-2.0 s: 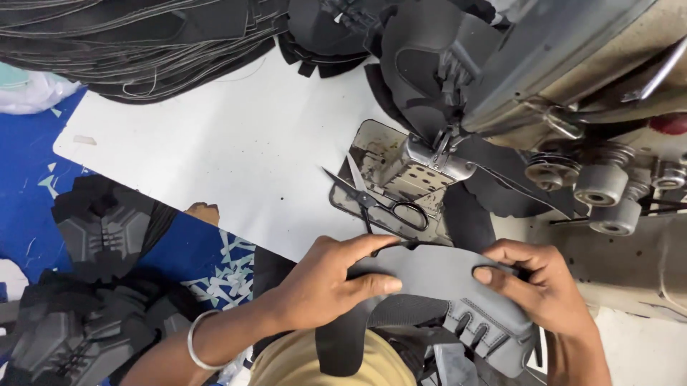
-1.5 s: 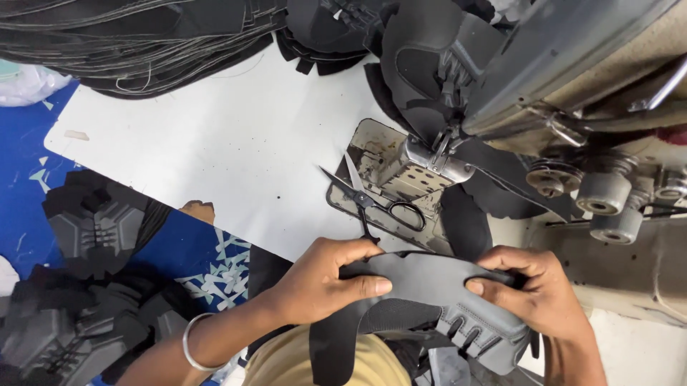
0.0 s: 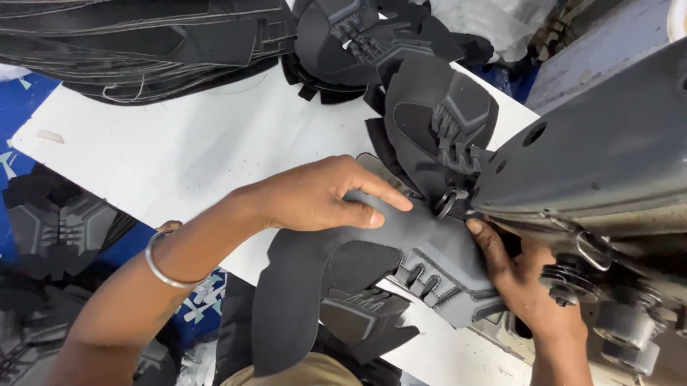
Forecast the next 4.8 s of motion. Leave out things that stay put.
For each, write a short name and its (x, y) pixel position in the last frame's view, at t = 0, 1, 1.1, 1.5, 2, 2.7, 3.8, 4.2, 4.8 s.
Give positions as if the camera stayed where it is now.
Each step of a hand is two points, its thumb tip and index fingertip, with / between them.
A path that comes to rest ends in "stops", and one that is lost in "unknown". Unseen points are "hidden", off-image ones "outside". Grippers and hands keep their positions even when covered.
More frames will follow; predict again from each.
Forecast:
black-handled scissors: (356, 220) (356, 220) (356, 220) (356, 220) (356, 220) (383, 256) (336, 263) (313, 230) (313, 230)
black shoe upper with grey toe cap: (392, 263) (443, 255) (444, 252) (467, 233) (459, 226) (440, 238) (440, 238) (442, 251) (434, 241)
black stitched shoe upper: (440, 123) (440, 123) (440, 123) (440, 123) (440, 123) (397, 146) (375, 85) (320, 79) (320, 79)
left hand: (380, 224)/(406, 209) (404, 225)/(421, 192) (400, 226)/(414, 195) (420, 228)/(429, 203) (421, 224)/(430, 198) (363, 185)/(360, 176) (329, 141)/(313, 118) (398, 242)/(409, 228) (401, 251)/(407, 227)
right hand: (474, 225)/(492, 213) (415, 333)/(429, 259) (438, 331)/(429, 257) (487, 308)/(446, 243) (363, 296)/(376, 280) (399, 297)/(414, 256) (340, 263)/(361, 237) (420, 307)/(431, 295) (447, 293)/(442, 244)

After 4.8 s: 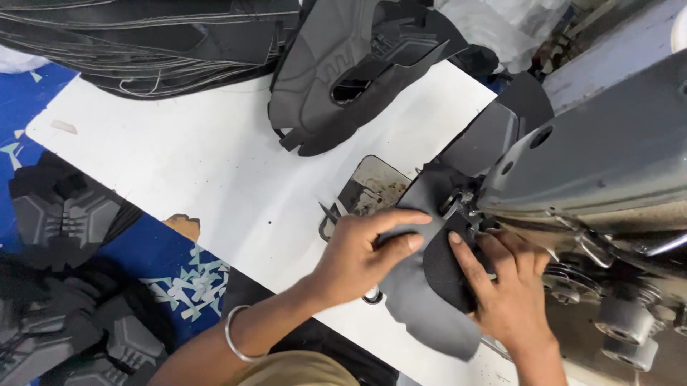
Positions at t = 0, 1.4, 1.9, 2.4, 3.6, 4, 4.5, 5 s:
black shoe upper with grey toe cap: (456, 231) (464, 225) (467, 233) (468, 243) (464, 242) (470, 244) (478, 250) (476, 264)
left hand: (419, 242)/(425, 220) (434, 225)/(434, 194) (424, 231)/(425, 206) (410, 254)/(433, 232) (406, 259)/(420, 240) (410, 258)/(422, 242) (394, 260)/(407, 244) (385, 242)/(394, 231)
right hand: (454, 289)/(454, 240) (496, 285)/(477, 211) (471, 287)/(478, 222) (489, 304)/(478, 227) (455, 311)/(475, 227) (434, 306)/(475, 226) (399, 294)/(474, 233) (369, 261)/(473, 235)

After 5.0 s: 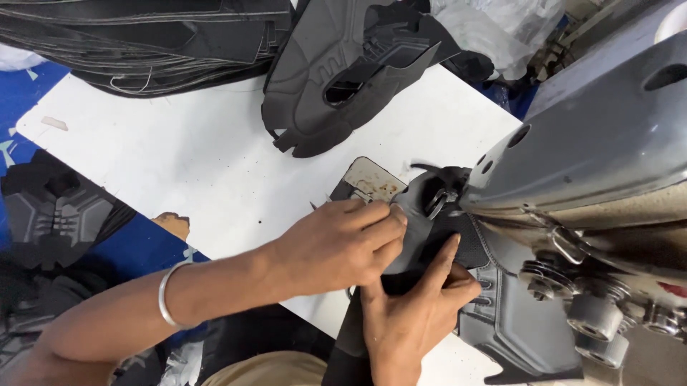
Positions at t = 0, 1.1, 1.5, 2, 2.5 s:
black shoe upper with grey toe cap: (456, 263) (447, 272) (453, 280) (462, 264) (453, 235)
left hand: (374, 243)/(383, 232) (384, 230)/(385, 196) (395, 238)/(411, 218) (417, 225)/(428, 201) (416, 212)/(430, 180)
right hand: (359, 263)/(461, 238) (411, 287)/(440, 261) (421, 295)/(450, 274) (448, 273)/(467, 251) (479, 249)/(503, 247)

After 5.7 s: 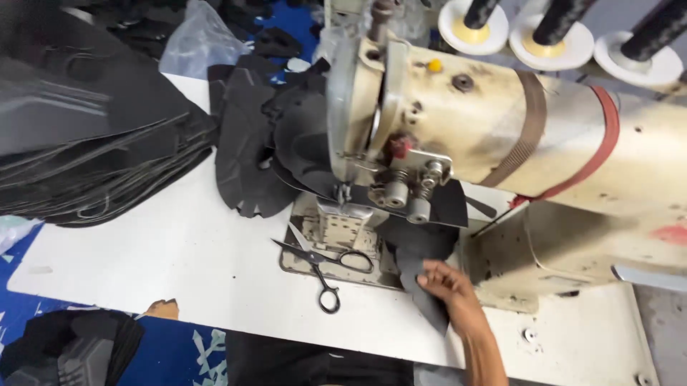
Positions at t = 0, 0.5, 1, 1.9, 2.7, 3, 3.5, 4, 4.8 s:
black shoe upper with embossed panels: hidden (304, 338) (385, 298) (384, 279) (365, 335) (367, 344) (362, 346) (362, 347) (347, 332)
grey curved toe cap piece: (424, 277) (540, 318) (495, 321) (369, 287) (343, 326) (346, 326) (361, 320) (365, 315) (357, 327)
right hand: (424, 281)/(423, 269) outside/(513, 375) (447, 371)/(449, 375) (342, 293)/(346, 297) (400, 302)/(383, 280) (389, 305)/(390, 301) (401, 298)/(401, 299) (399, 298)/(401, 301) (385, 300)/(385, 295)

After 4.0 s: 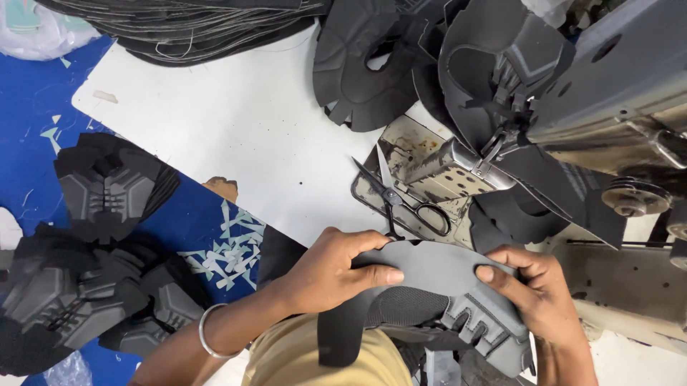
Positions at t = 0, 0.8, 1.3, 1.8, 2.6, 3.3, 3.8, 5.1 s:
black-handled scissors: (395, 199) (395, 199) (395, 199) (395, 199) (395, 199) (395, 199) (405, 235) hidden
black shoe upper with grey toe cap: (507, 91) (507, 91) (507, 91) (507, 91) (507, 91) (507, 91) (413, 104) (277, 268)
black shoe upper with embossed panels: (451, 322) (456, 308) (450, 216) (453, 208) (500, 176) (519, 158) (534, 155) (534, 155)
grey curved toe cap piece: (413, 268) (416, 271) (380, 178) (383, 174) (419, 191) (459, 197) (465, 192) (465, 192)
left hand: (399, 276)/(393, 257) (418, 267)/(458, 242) (423, 171)/(447, 158) (429, 163)/(453, 150) (446, 156)/(461, 128) (459, 168)/(463, 142) (402, 125)/(388, 60) (280, 289)/(287, 198)
right hand: (481, 273)/(481, 277) (482, 276)/(481, 269) (515, 178)/(528, 168) (523, 170)/(526, 157) (445, 275)/(468, 194) (519, 252)/(557, 212) (405, 268)/(432, 235) unknown

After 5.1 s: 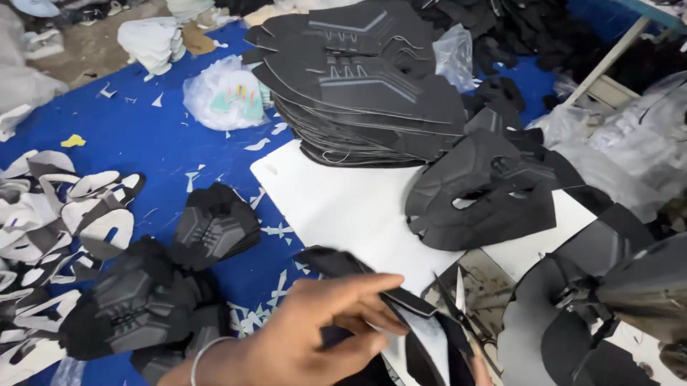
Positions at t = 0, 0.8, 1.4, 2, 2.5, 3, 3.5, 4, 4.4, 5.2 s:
black shoe upper with grey toe cap: (397, 327) outside outside outside outside (387, 380) (396, 383) (338, 204) (500, 218) (518, 195)
black shoe upper with embossed panels: (585, 316) (585, 316) (585, 316) (585, 316) (585, 316) (585, 316) (585, 316) (585, 316) (550, 343) (547, 323)
grey curved toe cap piece: (521, 327) (521, 327) (521, 327) (521, 327) (521, 327) (521, 327) (521, 327) (521, 327) (505, 347) (497, 331)
left hand: (382, 344)/(401, 286) (417, 345)/(403, 357) (411, 341)/(427, 352) (405, 327)/(412, 344) (398, 301)/(403, 325) (397, 303)/(399, 327) (408, 370)/(388, 347) (418, 194)/(430, 134) (514, 321)/(509, 259) (468, 201)/(488, 178)

